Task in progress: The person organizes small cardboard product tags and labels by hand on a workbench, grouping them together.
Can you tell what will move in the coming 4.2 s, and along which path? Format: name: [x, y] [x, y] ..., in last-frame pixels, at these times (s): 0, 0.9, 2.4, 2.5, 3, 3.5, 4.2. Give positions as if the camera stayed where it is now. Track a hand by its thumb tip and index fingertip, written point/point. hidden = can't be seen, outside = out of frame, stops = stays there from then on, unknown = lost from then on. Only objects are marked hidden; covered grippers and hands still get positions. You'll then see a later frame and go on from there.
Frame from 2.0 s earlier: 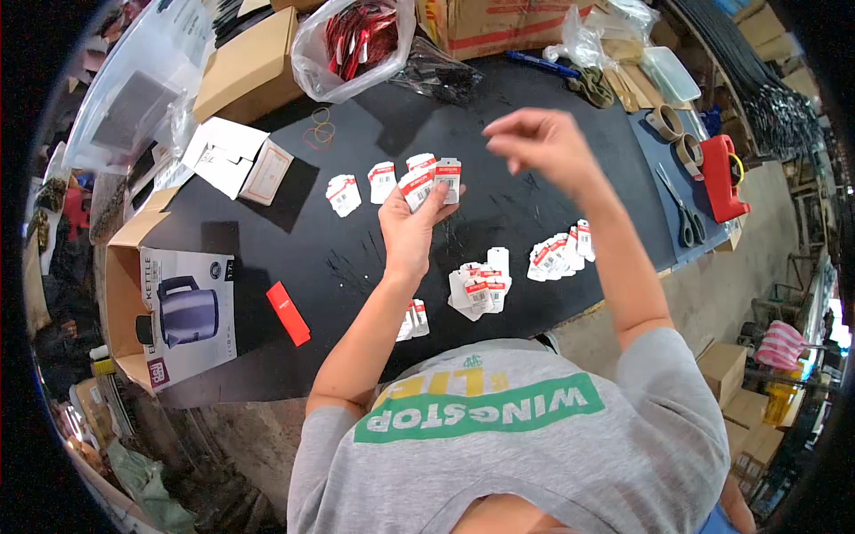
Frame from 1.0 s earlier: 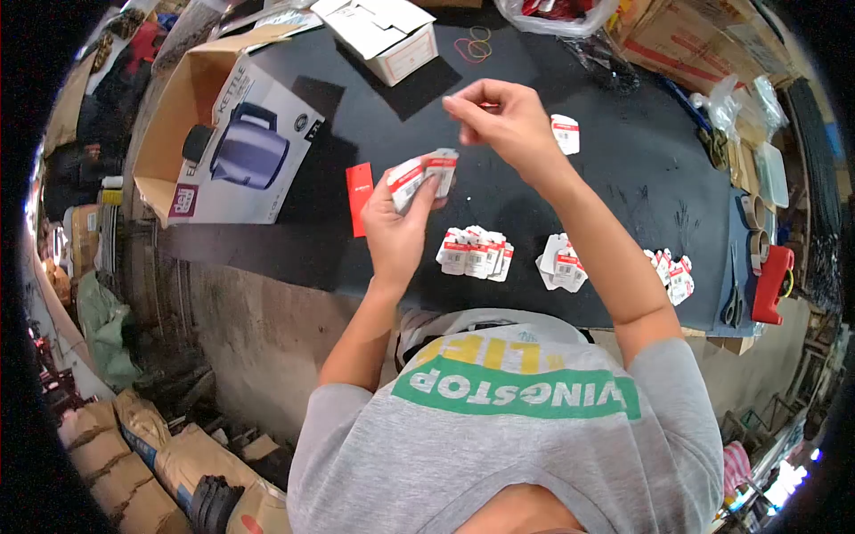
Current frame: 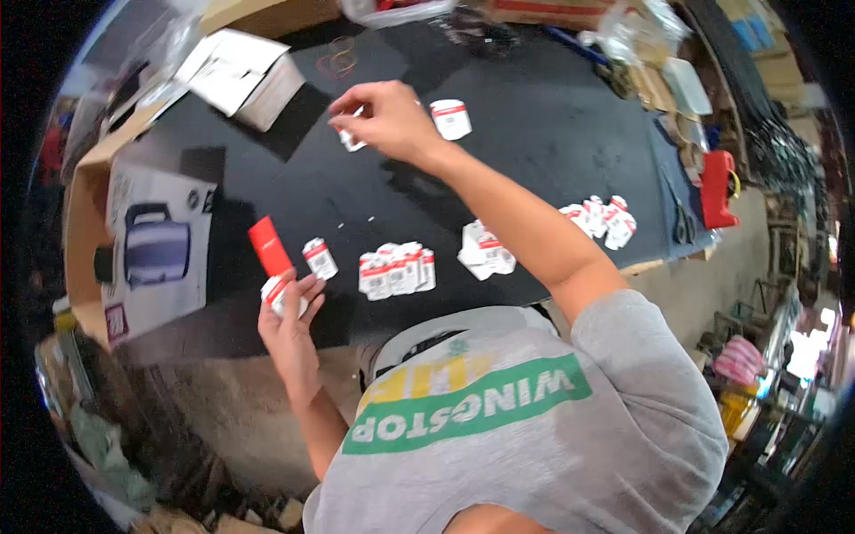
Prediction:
stack of red-and-white barcode tags: [281, 294] hidden [261, 268] [264, 262] [285, 307] [299, 271] [302, 257]
red-and-white barcode tag: hidden hidden [273, 247] [280, 239] [321, 252] [321, 252] hidden
right hand: [338, 120]/[339, 111] [528, 66]/[537, 66] [251, 234]/[256, 235] [252, 205]/[260, 206] [268, 178]/[278, 164] [532, 58]/[544, 62] [333, 209]/[317, 189]

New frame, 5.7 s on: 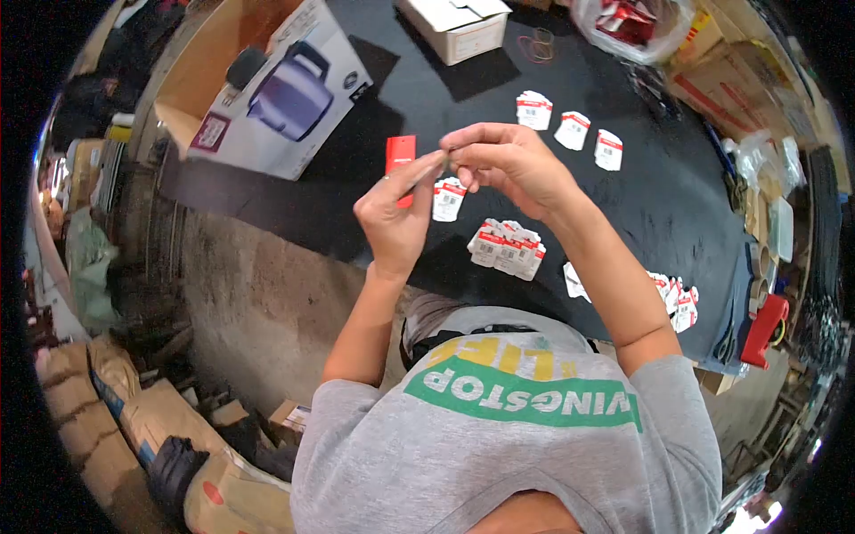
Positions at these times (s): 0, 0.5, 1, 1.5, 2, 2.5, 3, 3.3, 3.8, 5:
stack of red-and-white barcode tags: [434, 171] [477, 152] [654, 187] [697, 182] [698, 184] [690, 196] [692, 205] [691, 206] [691, 207] [685, 212]
black-handled scissors: [729, 334] [729, 334] [729, 334] [728, 330] [730, 323] [748, 263] [743, 236] [743, 233] [747, 220] hidden
left hand: [432, 172]/[434, 156] [488, 154]/[489, 142] [663, 195]/[660, 189] [704, 191]/[697, 182] [703, 194]/[699, 188] [694, 206]/[690, 196] [694, 215]/[688, 207] [692, 215]/[687, 207] [692, 215]/[686, 203] [695, 226]/[686, 220]
right hand: [458, 155]/[444, 145] [586, 115]/[574, 103] [727, 187]/[731, 182] [730, 301]/[733, 305] [735, 301]/[734, 305] [727, 230]/[734, 229] [718, 233]/[718, 216] [719, 231]/[718, 214] [723, 218]/[721, 219] [744, 237]/[748, 237]

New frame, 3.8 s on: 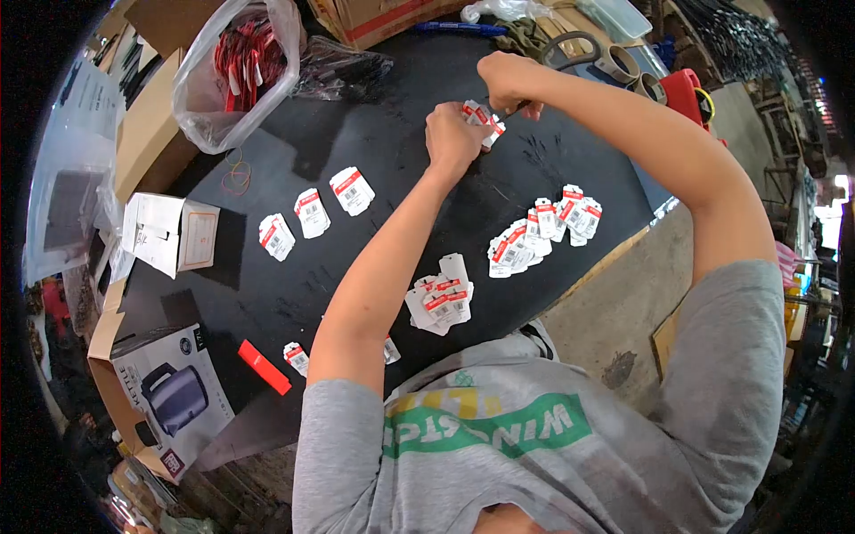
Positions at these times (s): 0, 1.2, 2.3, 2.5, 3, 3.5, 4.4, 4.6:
stack of red-and-white barcode tags: [482, 123] [451, 170] [272, 321] [266, 332] [247, 366] [253, 387] [270, 381] [283, 345]
black-handled scissors: [541, 73] hidden [640, 142] stops
red-and-white barcode tag: hidden [475, 171] [295, 294] [282, 305] [253, 345] [265, 363] [276, 363] [279, 363]
left hand: [490, 130]/[475, 125] [473, 173]/[465, 170] [284, 309]/[278, 295] [277, 321]/[264, 304] [246, 348]/[231, 346] [257, 375]/[253, 368] [262, 386]/[265, 358] [274, 344]/[285, 315]
right hand: [516, 102]/[515, 104] [572, 75]/[578, 68] [280, 259]/[294, 252] [281, 315]/[293, 308] [224, 343]/[232, 332] [190, 311]/[200, 309] [381, 99]/[389, 92] [381, 104]/[394, 95]

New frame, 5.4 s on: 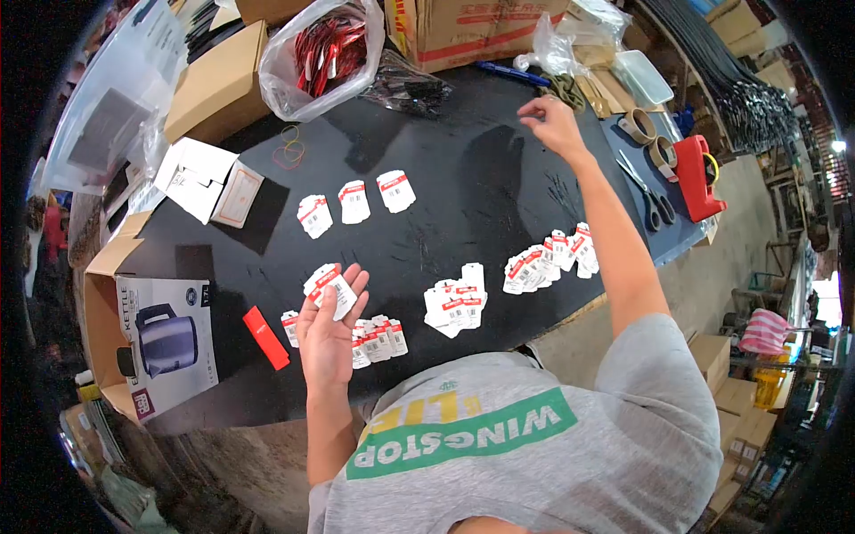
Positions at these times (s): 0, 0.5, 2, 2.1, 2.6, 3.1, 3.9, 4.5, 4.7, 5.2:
stack of red-and-white barcode tags: [330, 290] [338, 284] [263, 351] [276, 361] [269, 373] [291, 330] [270, 345] [286, 364] [285, 372] [285, 355]
red-and-white barcode tag: hidden hidden [274, 338] [290, 349] [294, 339] hidden hidden hidden hidden hidden
left hand: [325, 287]/[336, 266] [341, 282]/[347, 269] [272, 342]/[266, 331] [286, 352]/[279, 340] [272, 366]/[272, 351] [294, 330]/[301, 312] [273, 338]/[265, 335] [294, 354]/[289, 347] [292, 363]/[287, 357] [281, 349]/[287, 334]
right hand: [524, 120]/[526, 111] [482, 122]/[486, 119] [229, 282]/[237, 281] [240, 272]/[248, 275] [396, 128]/[398, 121] [477, 118]/[481, 117] [267, 328]/[264, 319] [241, 266]/[248, 268] [243, 267]/[251, 260] [384, 74]/[375, 67]

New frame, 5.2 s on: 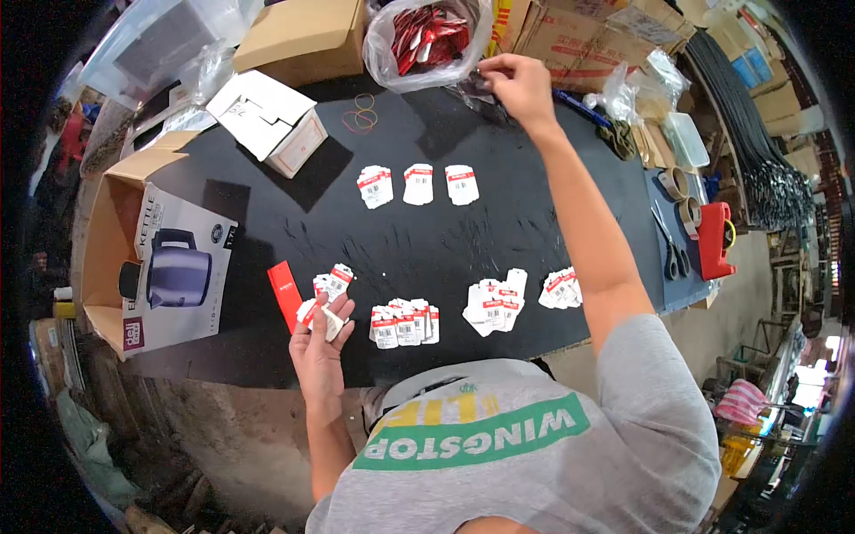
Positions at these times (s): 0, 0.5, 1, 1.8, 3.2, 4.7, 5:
stack of red-and-white barcode tags: [318, 318] [337, 305] [363, 291] [398, 267] [357, 271] [298, 321] [320, 302]
left hand: [318, 310]/[324, 296] [337, 299]/[346, 283] [362, 286]/[370, 269] [399, 267]/[407, 246] [373, 270]/[366, 257] [292, 316]/[301, 293] [318, 299]/[326, 278]
right hand: [489, 74]/[482, 64] [508, 127]/[517, 124] [591, 169]/[591, 161] [553, 142]/[554, 139] [385, 255]/[387, 254] [512, 128]/[518, 130] [539, 139]/[550, 152]

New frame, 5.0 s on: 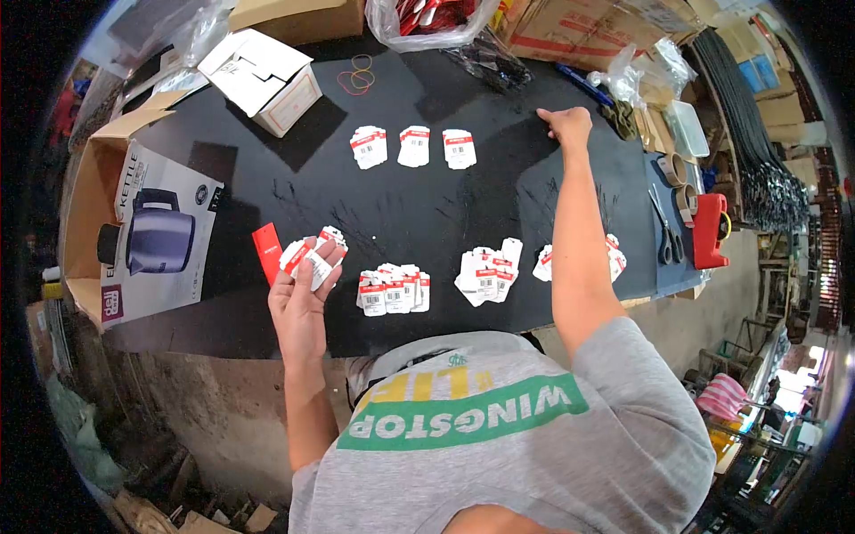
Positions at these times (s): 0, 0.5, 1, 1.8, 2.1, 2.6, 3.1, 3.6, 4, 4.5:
stack of red-and-white barcode tags: [306, 264] [334, 246] [313, 253] [293, 300] [273, 299] [328, 263] [364, 241] [371, 236] [368, 232] [355, 225]
left hand: [304, 261]/[313, 239] [346, 245]/[345, 231] [325, 247]/[322, 235] [302, 292]/[305, 283] [256, 296]/[271, 273] [326, 257]/[337, 242] [374, 244]/[368, 232] [381, 237]/[376, 227] [379, 236]/[373, 222] [367, 224]/[360, 213]
right hand: [540, 111]/[551, 125] [476, 106]/[470, 100] [333, 239]/[323, 222] [281, 178]/[290, 183] [380, 98]/[381, 92] [513, 108]/[522, 102] [582, 144]/[583, 137] [543, 127]/[548, 120] [538, 117]/[543, 115] [395, 198]/[393, 195]

